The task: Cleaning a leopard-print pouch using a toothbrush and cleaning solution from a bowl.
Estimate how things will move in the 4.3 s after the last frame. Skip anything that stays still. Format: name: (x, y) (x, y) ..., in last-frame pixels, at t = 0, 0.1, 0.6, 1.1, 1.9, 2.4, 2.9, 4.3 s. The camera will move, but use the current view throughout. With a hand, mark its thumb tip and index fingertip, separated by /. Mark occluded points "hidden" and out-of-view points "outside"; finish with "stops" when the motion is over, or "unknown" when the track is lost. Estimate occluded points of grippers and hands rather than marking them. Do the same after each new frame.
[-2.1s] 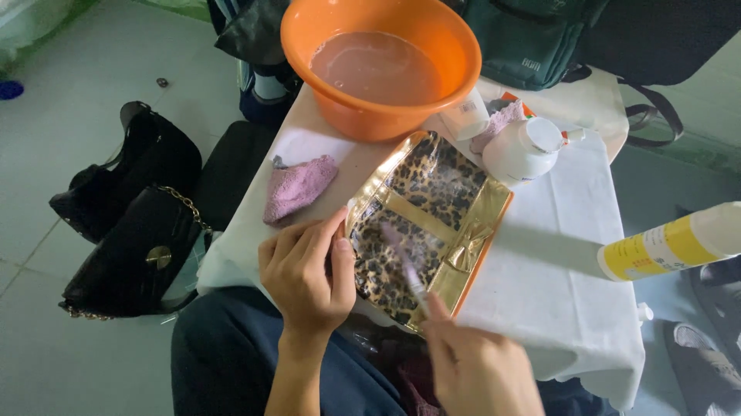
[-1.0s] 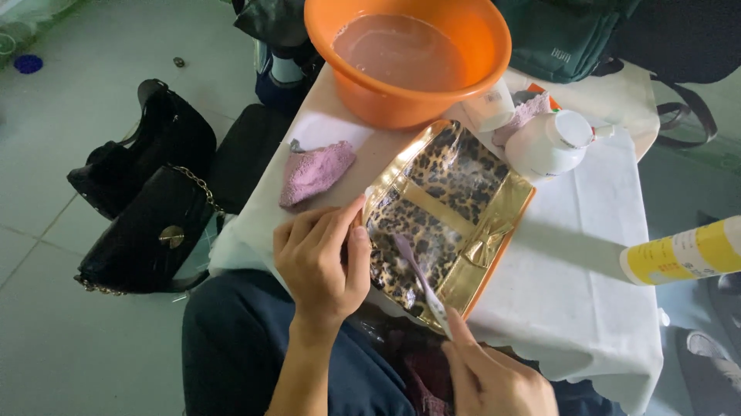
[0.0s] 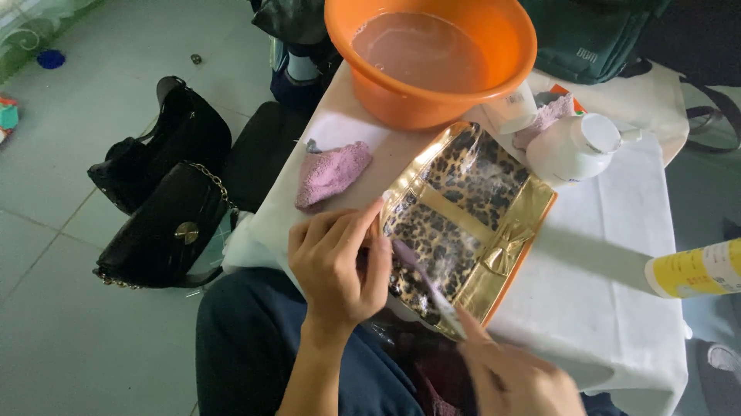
purple and white toothbrush: (443, 305) (477, 305) (471, 294) (470, 275) (435, 301) (461, 328) (525, 321) (512, 311)
left hand: (386, 235)/(382, 200) (397, 252)/(385, 197) (391, 252)/(385, 200) stops
right hand: (471, 358)/(458, 321) (508, 355)/(497, 326) (494, 346)/(486, 318) (497, 330)/(482, 292) (455, 359)/(448, 337) (492, 383)/(484, 355) (568, 374)/(546, 343) (540, 359)/(528, 326)

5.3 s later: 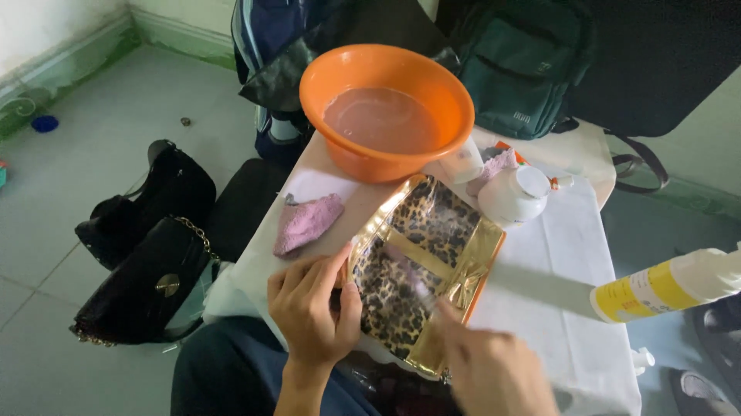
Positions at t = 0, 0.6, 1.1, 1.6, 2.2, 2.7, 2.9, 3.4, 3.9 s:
leopard-print pouch with gold trim: (420, 272) (429, 262) (432, 270) (432, 270) (436, 247) (452, 257) (476, 271) (528, 301) (531, 302)
purple and white toothbrush: (425, 296) (411, 312) (410, 301) (334, 340) (361, 103) (418, 100) (416, 218) (450, 246) (440, 219)
left hand: (352, 284)/(352, 245) (354, 278)/(352, 240) (379, 342)/(385, 312) (353, 369)/(355, 361) (367, 102)/(364, 111) (391, 103)/(398, 67) (408, 232)/(426, 199) (434, 238)/(437, 234) (433, 214)/(419, 220)
right hand: (456, 347)/(434, 315) (432, 358)/(425, 345) (421, 359)/(432, 328) (435, 370)/(451, 334) (460, 292)/(481, 288) (491, 282)/(495, 288) (515, 300)/(517, 303) (567, 304)/(564, 310) (569, 303)/(567, 310)

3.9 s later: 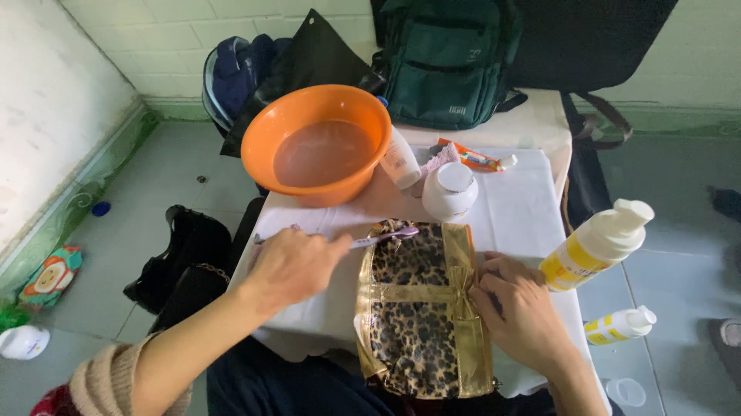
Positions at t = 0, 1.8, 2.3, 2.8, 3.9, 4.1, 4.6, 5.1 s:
purple and white toothbrush: (345, 244) (406, 249) (394, 266) (396, 294) (427, 349) (433, 331) (425, 380) (422, 362)
left hand: (335, 242)/(328, 249) (366, 260)/(360, 260) (381, 268)/(369, 276) (383, 304)/(369, 294) (420, 364)/(397, 384) (425, 349)/(407, 369) (410, 393)/(392, 406) (408, 391)/(391, 411)

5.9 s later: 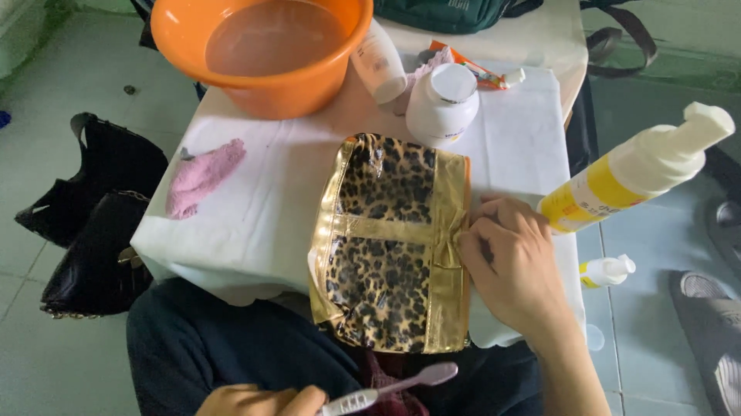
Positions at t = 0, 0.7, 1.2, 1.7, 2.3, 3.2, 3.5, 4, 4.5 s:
leopard-print pouch with gold trim: (391, 240) (352, 259) (279, 255) (319, 248) (283, 258) (283, 258) (262, 259) (228, 233) outside
purple and white toothbrush: (351, 402) (174, 286) (212, 346) (111, 112) (156, 110) (176, 276) (197, 290) (119, 231) (64, 14)
left hand: (316, 410)/(306, 407) (153, 317)/(148, 296) (180, 371)/(182, 345) (80, 129)/(90, 110) (125, 132)/(139, 132) (157, 315)/(160, 274) (197, 323)/(182, 295) (131, 257)/(162, 261) (52, 42)/(88, 50)
right hand: (463, 241)/(469, 253) (438, 297)/(437, 303) (376, 307)/(371, 317) (378, 307)/(362, 316) (347, 351)/(340, 355) (481, 284)/(493, 261) (373, 212)/(395, 238) (400, 230)/(395, 211) outside

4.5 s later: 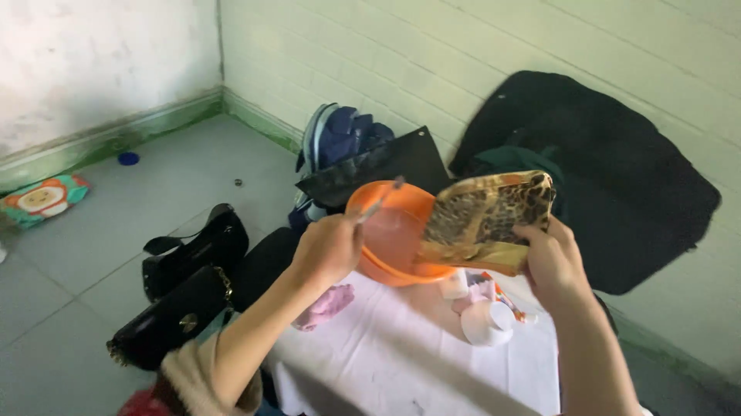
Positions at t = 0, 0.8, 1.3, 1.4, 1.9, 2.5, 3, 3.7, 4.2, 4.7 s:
leopard-print pouch with gold trim: (486, 222) (458, 215) (467, 223) (467, 225) (469, 235) (496, 296) (464, 388) (467, 396) stops
purple and white toothbrush: (366, 215) (410, 262) (419, 260) (421, 259) (429, 257) (363, 237) (390, 253) (407, 381) outside outside
left hand: (357, 227)/(359, 228) (407, 273)/(408, 251) (395, 243)/(394, 247) (390, 242)/(388, 249) (432, 273)/(425, 279) (343, 254)/(357, 230) (365, 279)/(380, 255) (375, 401)/(399, 381) outside/(411, 413) outside
right hand: (515, 225)/(515, 214) (509, 219)/(500, 215) (524, 230)/(514, 223) (520, 232)/(520, 224) (520, 241)/(526, 231) (537, 351)/(543, 342) outside outside outside outside

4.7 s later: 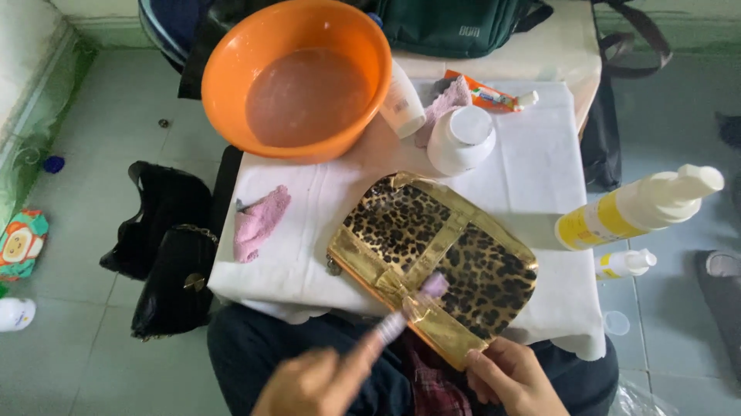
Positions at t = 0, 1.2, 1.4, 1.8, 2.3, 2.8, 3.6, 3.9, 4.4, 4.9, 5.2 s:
purple and white toothbrush: (389, 328) (415, 363) (453, 331) (436, 306) (428, 280) (431, 299) (378, 280) (403, 242) (362, 229) (339, 236) (342, 237)
left hand: (359, 370)/(379, 340) (375, 400)/(405, 369) (417, 377)/(438, 334) (403, 349)/(420, 309) (394, 330)/(408, 281) (400, 339)/(413, 296) (357, 331)/(372, 282) (383, 277)/(388, 247) (341, 253)/(355, 232) (316, 263)/(332, 231) (310, 269)/(326, 233)
right hand: (474, 357)/(470, 369) (474, 352)/(467, 373) (476, 352)/(464, 366) (473, 348)/(464, 362) (470, 343)/(462, 361) (470, 342)/(461, 359) (454, 341)/(447, 358) (449, 339)/(445, 370) (452, 339)/(445, 367) (456, 337)/(453, 363) (456, 337)/(450, 365)

